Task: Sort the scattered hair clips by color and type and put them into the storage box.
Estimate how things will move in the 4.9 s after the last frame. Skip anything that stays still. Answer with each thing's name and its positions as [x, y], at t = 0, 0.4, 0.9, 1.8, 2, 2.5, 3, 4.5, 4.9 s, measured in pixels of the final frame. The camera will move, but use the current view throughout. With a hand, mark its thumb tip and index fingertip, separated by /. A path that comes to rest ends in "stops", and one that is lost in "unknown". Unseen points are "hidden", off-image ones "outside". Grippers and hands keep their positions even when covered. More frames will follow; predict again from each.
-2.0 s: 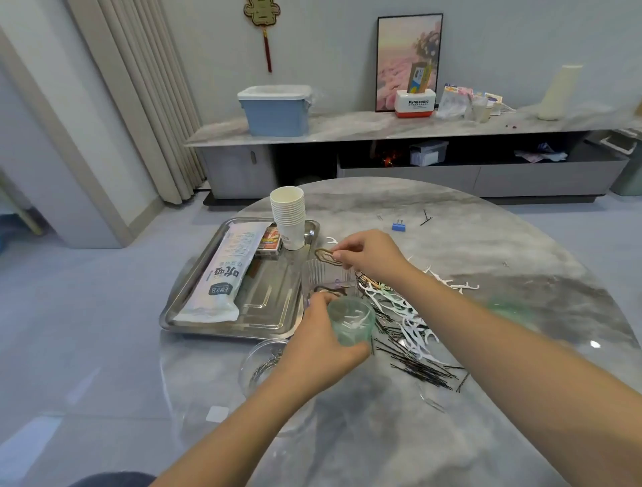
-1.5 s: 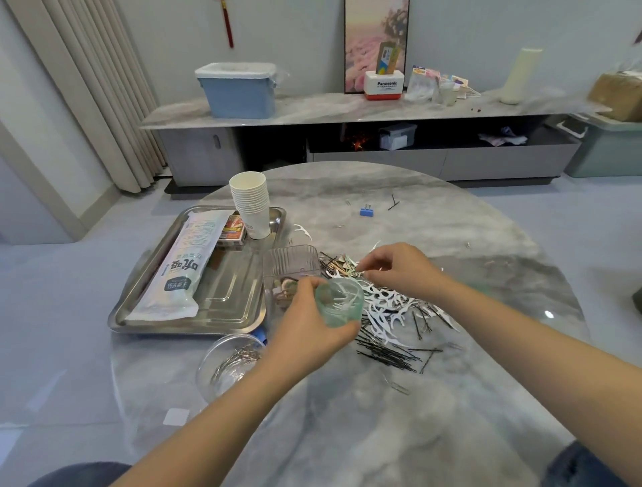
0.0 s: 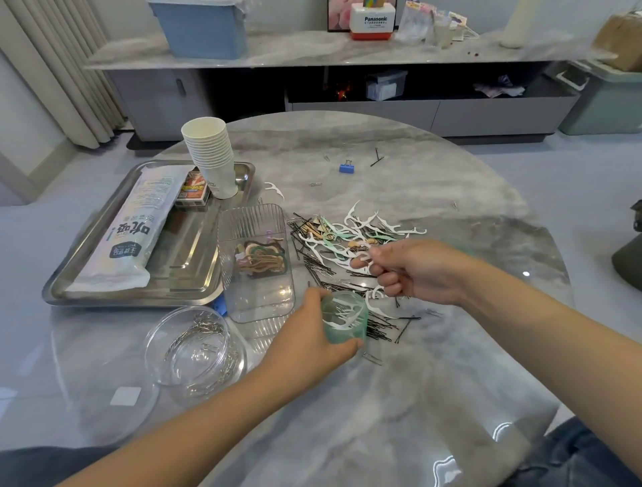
white floss pick: [367, 261] [339, 271] [334, 300] [334, 321] [333, 326] hidden hidden hidden hidden
white floss pick: hidden hidden hidden hidden hidden hidden [367, 256] [326, 281] [355, 269]
right hand: [365, 253]/[351, 269] [332, 279]/[330, 276] [342, 295]/[336, 300] [338, 319]/[331, 317] [344, 314]/[331, 318] [349, 270]/[345, 248] [381, 256]/[378, 258] [346, 283]/[340, 278] [374, 259]/[365, 261]

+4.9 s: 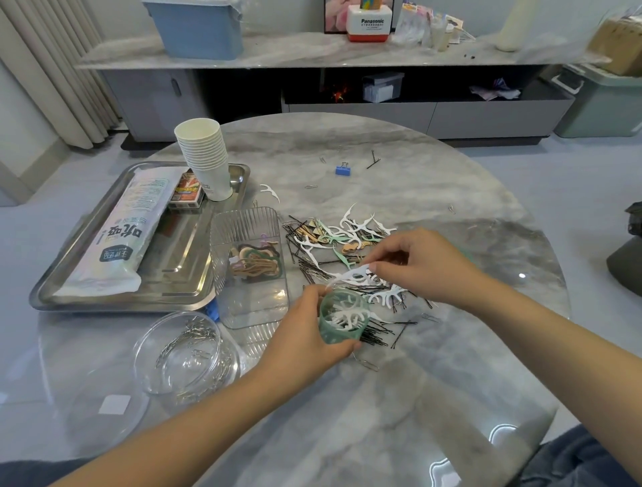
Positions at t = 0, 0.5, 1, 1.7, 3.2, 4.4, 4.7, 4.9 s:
small translucent green cup: [343, 316] [343, 320] [338, 329] [340, 324] [330, 334] stops
white floss pick: [350, 274] [348, 316] hidden hidden hidden hidden hidden hidden
white floss pick: hidden hidden [361, 300] [366, 275] [358, 290] [342, 289] [345, 291] [347, 294]
left hand: [365, 342]/[339, 290] [365, 345]/[339, 295] [350, 348]/[331, 296] [354, 343]/[331, 294] [342, 354]/[324, 304] [340, 359]/[319, 314] stops
right hand: [369, 264]/[360, 266] [344, 304]/[348, 303] [361, 314]/[353, 291] [369, 275]/[376, 269] [365, 295]/[363, 295] [346, 274]/[346, 271] [352, 285]/[353, 276] [351, 290]/[341, 286]

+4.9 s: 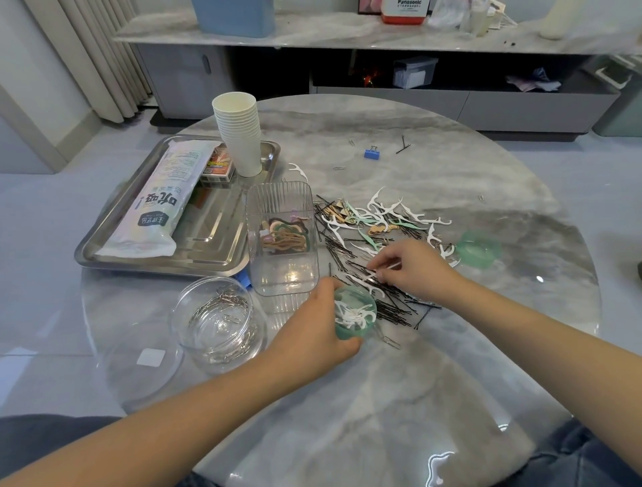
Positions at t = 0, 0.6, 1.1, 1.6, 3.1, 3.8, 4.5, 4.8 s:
small translucent green cup: [354, 312] [354, 313] [354, 311] [356, 309] [356, 309] [375, 290] [377, 279] [381, 283]
white floss pick: [373, 273] [369, 276] [360, 280] [372, 283] [383, 255] [396, 247] hidden hidden
white floss pick: hidden hidden hidden hidden hidden hidden [416, 267] [419, 249]
left hand: [365, 332]/[348, 286] [364, 332]/[349, 287] [365, 331]/[348, 288] [366, 329]/[350, 283] [367, 329]/[351, 281] [388, 310]/[365, 260] [386, 296]/[368, 246] [392, 304]/[373, 251]
right hand: [377, 270]/[367, 265] [369, 275]/[357, 274] [364, 282]/[369, 279] [375, 276]/[377, 277] [385, 256]/[395, 264] [407, 241]/[394, 241] [419, 271]/[417, 260] [427, 268]/[431, 271]

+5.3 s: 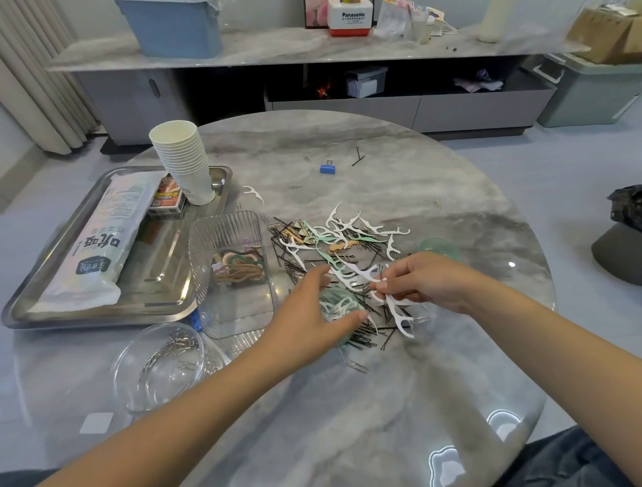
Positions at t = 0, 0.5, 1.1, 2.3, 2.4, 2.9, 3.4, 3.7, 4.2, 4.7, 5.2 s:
small translucent green cup: [338, 313] [336, 328] stops
white floss pick: [363, 272] [349, 279] [341, 279] [326, 314] [326, 316] [328, 316] [326, 309] [326, 299] [321, 299] [331, 292] [319, 295]
white floss pick: [399, 316] [404, 316] [389, 298] [356, 309] [344, 317] [345, 280] [350, 266] [331, 281] [324, 277] [332, 279] [342, 284]
left hand: [367, 311]/[333, 254] [331, 275]/[333, 265] [329, 275]/[331, 267] [337, 284]/[332, 256] [343, 286]/[340, 264] [340, 298]/[339, 269] [332, 293]/[332, 271] [327, 289]/[333, 269] [322, 285]/[325, 262] [332, 286]/[332, 267] [320, 294]/[327, 288]
right hand: [373, 291]/[379, 296] [377, 292]/[372, 293] [400, 286]/[386, 275] [366, 288]/[361, 285] [355, 297]/[349, 291] [354, 277]/[350, 271] [351, 261]/[346, 246] [337, 278]/[326, 272] [334, 309]/[319, 288] [335, 294]/[331, 290] [352, 280]/[354, 277]

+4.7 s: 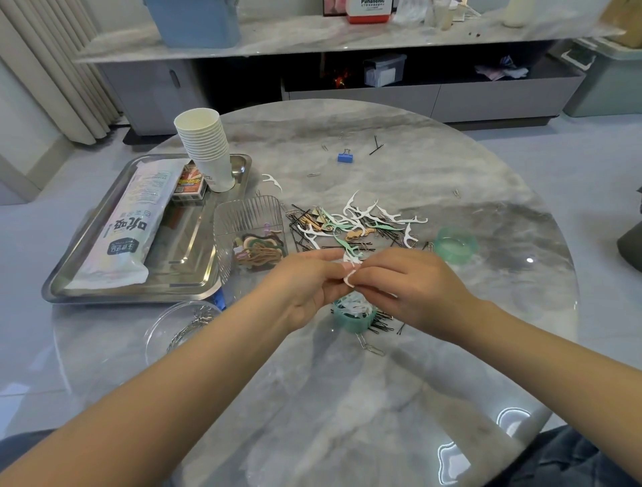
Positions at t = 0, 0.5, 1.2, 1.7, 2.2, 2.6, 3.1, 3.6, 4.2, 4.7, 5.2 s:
small translucent green cup: [354, 310] [354, 310] [354, 310] [354, 310] [359, 306] [339, 326] [323, 342] [348, 317] [359, 288] [361, 287] [365, 289]
white floss pick: [350, 275] [338, 278] [333, 281] [337, 285] hidden hidden hidden hidden hidden hidden hidden
white floss pick: [352, 261] [362, 267] [365, 259] [363, 278] [358, 306] hidden hidden hidden hidden hidden hidden
white floss pick: hidden hidden hidden hidden hidden [377, 295] [367, 292] [353, 290] hidden hidden hidden
white floss pick: hidden hidden hidden hidden hidden [414, 297] hidden hidden [399, 285] [388, 239] [365, 270]
left hand: [351, 269]/[351, 251] [339, 277]/[346, 272] [347, 283]/[361, 270] [337, 288]/[363, 276] [371, 324]/[369, 268] [343, 346]/[347, 293] [331, 358]/[332, 301] [369, 326]/[359, 276] [369, 303]/[371, 254] [372, 308]/[360, 245] [376, 313]/[369, 249]
right hand: [355, 276]/[351, 272] [372, 264]/[374, 259] [378, 252]/[384, 248] [379, 267]/[375, 266] [359, 295]/[353, 290] [361, 270]/[354, 266] [382, 295]/[387, 298] [348, 292]/[342, 285] [397, 291]/[406, 282] [390, 252]/[391, 244] [374, 265]/[360, 264]

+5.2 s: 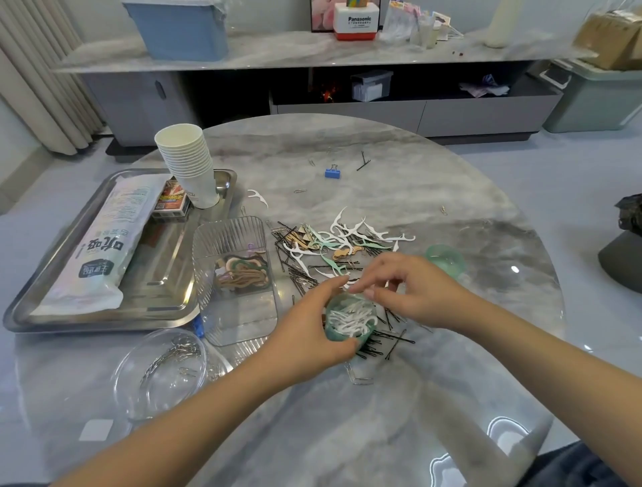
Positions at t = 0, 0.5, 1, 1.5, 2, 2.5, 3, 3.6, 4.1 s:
small translucent green cup: [350, 319] [338, 316] [338, 318] [338, 318] [338, 318] [343, 317] [344, 316] [337, 307] [336, 306]
white floss pick: hidden [344, 279] [350, 287] [350, 282] [357, 264] [364, 299] [344, 306] [336, 304] [335, 305]
left hand: [363, 341]/[355, 272] [350, 325]/[354, 276] [350, 325]/[351, 276] [349, 326]/[357, 278] [352, 322]/[350, 273] [358, 333]/[336, 261] [351, 331]/[342, 272] [351, 325]/[340, 271] [351, 319]/[330, 263]
right hand: [361, 289]/[346, 288] [344, 289]/[341, 272] [361, 296]/[362, 290] [348, 287]/[360, 284] [359, 276]/[368, 278] [359, 307]/[357, 299] [352, 285]/[332, 283] [333, 301]/[320, 280] [337, 299]/[329, 291]

